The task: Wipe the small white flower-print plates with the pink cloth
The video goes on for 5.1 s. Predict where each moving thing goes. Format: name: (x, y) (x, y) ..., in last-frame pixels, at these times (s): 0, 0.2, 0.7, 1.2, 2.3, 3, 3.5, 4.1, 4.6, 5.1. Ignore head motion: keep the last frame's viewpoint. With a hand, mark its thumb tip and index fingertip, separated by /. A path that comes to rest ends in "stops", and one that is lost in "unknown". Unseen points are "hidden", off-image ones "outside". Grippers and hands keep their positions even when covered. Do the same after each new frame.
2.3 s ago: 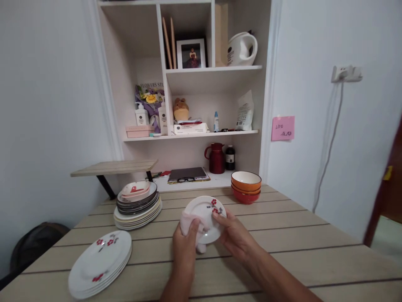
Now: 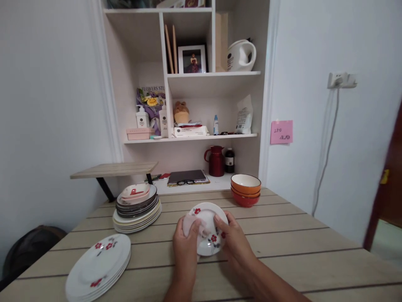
small white flower-print plate: (207, 228) (206, 227) (204, 226) (210, 224) (208, 224) (203, 230) (206, 231) (214, 237) (210, 239) (206, 225)
pink cloth: (193, 225) (192, 223) (189, 226) (201, 230) (193, 223) (189, 227) (194, 229) (200, 230) (195, 226) hidden
left hand: (198, 219)/(193, 218) (198, 219)/(194, 218) (196, 222)/(193, 221) (208, 229)/(204, 223) (200, 220)/(197, 221) (195, 222)/(195, 227) unknown
right hand: (215, 215)/(217, 216) (215, 215)/(216, 214) (210, 219)/(210, 211) (214, 221)/(215, 224) (217, 212)/(214, 209) (215, 212)/(209, 214) (214, 215)/(209, 212) (213, 223)/(217, 225) (211, 215)/(213, 225) (217, 209)/(212, 209)

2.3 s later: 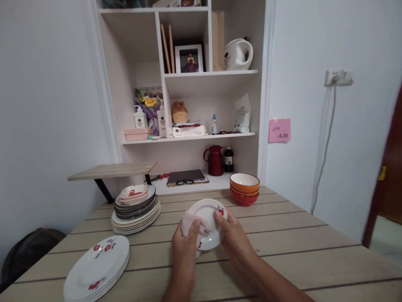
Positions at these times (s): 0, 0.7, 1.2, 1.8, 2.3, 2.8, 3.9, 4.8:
small white flower-print plate: (207, 224) (202, 230) (205, 231) (213, 237) (209, 239) (205, 225) (215, 244) (206, 229)
pink cloth: (192, 223) (188, 228) (193, 229) (199, 230) (194, 226) hidden (200, 229) (193, 225)
right hand: (216, 212)/(212, 209) (213, 212)/(207, 214) (213, 215)/(208, 212) (212, 223)/(215, 225) (210, 215)/(211, 225) (216, 209)/(211, 209) (211, 219)/(213, 224) (212, 216)/(212, 205)

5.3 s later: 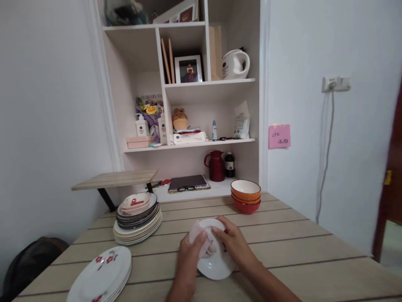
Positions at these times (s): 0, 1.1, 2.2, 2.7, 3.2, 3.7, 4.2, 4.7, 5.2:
small white flower-print plate: (214, 249) (208, 248) (214, 248) (209, 250) (206, 240) (213, 251) (210, 255) (204, 241) (214, 254)
pink cloth: (199, 236) (194, 238) (200, 241) (195, 237) (196, 238) (197, 240) (197, 239) (191, 240) (199, 243)
right hand: (213, 226)/(213, 229) (210, 229)/(209, 232) (214, 231)/(213, 221) (211, 231)/(211, 233) (215, 225)/(213, 223) (212, 234)/(213, 234) (211, 232)/(210, 235) (212, 225)/(212, 221) (214, 232)/(213, 229)

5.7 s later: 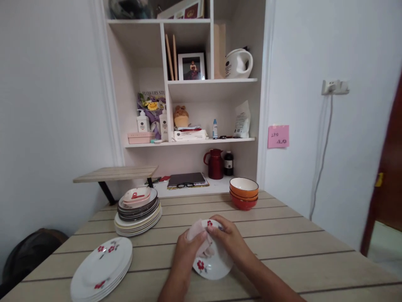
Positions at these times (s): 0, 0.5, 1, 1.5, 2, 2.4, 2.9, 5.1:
small white flower-print plate: (211, 250) (208, 232) (206, 233) (211, 242) (208, 234) (206, 232) (207, 237) (200, 232)
pink cloth: (199, 234) (193, 228) (192, 230) (197, 231) (193, 229) (192, 229) (200, 235) (187, 229)
left hand: (208, 232)/(207, 234) (200, 226)/(205, 226) (200, 227)/(200, 228) (207, 231)/(206, 232) (200, 225)/(202, 225) (199, 226)/(198, 224) (209, 233)/(206, 230) (195, 226)/(195, 227)
right hand: (209, 227)/(210, 230) (217, 218)/(216, 216) (212, 219)/(214, 210) (213, 224)/(211, 225) (216, 220)/(212, 216) (214, 219)/(211, 212) (213, 224)/(210, 227) (210, 220)/(212, 221)

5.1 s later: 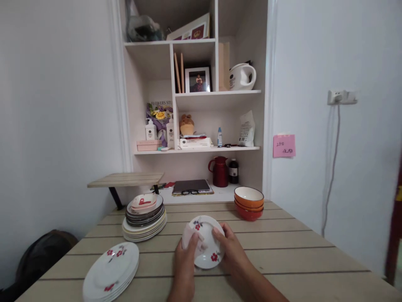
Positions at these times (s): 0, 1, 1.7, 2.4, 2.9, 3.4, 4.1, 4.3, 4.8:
small white flower-print plate: (205, 242) (212, 241) (210, 250) (212, 235) (209, 244) (208, 247) (211, 250) (212, 253) (211, 250)
pink cloth: (192, 238) (198, 237) stops
right hand: (214, 230)/(216, 230) (218, 226)/(218, 222) (209, 232)/(210, 233) (219, 224)/(218, 220) (212, 233)/(210, 228) (211, 231)/(209, 232) (214, 229)/(211, 233) stops

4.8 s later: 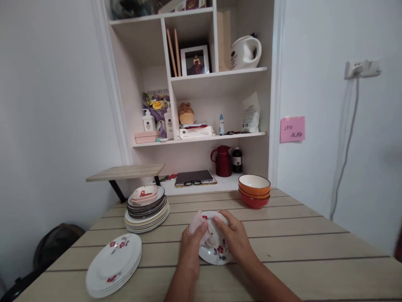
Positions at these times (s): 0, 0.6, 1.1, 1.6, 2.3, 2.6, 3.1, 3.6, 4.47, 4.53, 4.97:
small white flower-print plate: (213, 238) (213, 226) (205, 227) (209, 231) (209, 221) (208, 229) (212, 235) (211, 230) (211, 222) (212, 222) (210, 232)
pink cloth: (199, 225) (199, 223) (192, 223) (197, 223) (193, 224) (191, 222) (198, 224) (195, 224) (201, 228) (202, 228) (197, 225)
left hand: (207, 223)/(206, 220) (204, 219)/(209, 218) (202, 220)/(200, 218) (207, 223)/(202, 213) (200, 220)/(198, 215) (200, 221)/(196, 215) (207, 223)/(202, 217) (203, 221)/(199, 214) (208, 229)/(202, 220) (208, 232)/(204, 222) (206, 222)/(200, 218)
right hand: (215, 217)/(214, 223) (221, 209)/(219, 214) (213, 218)/(215, 207) (215, 218)/(216, 224) (217, 213)/(216, 211) (211, 221)/(213, 210) (215, 219)/(217, 225) (218, 215)/(219, 216) (216, 220)/(213, 212) (215, 221)/(211, 216) (215, 218)/(219, 225)

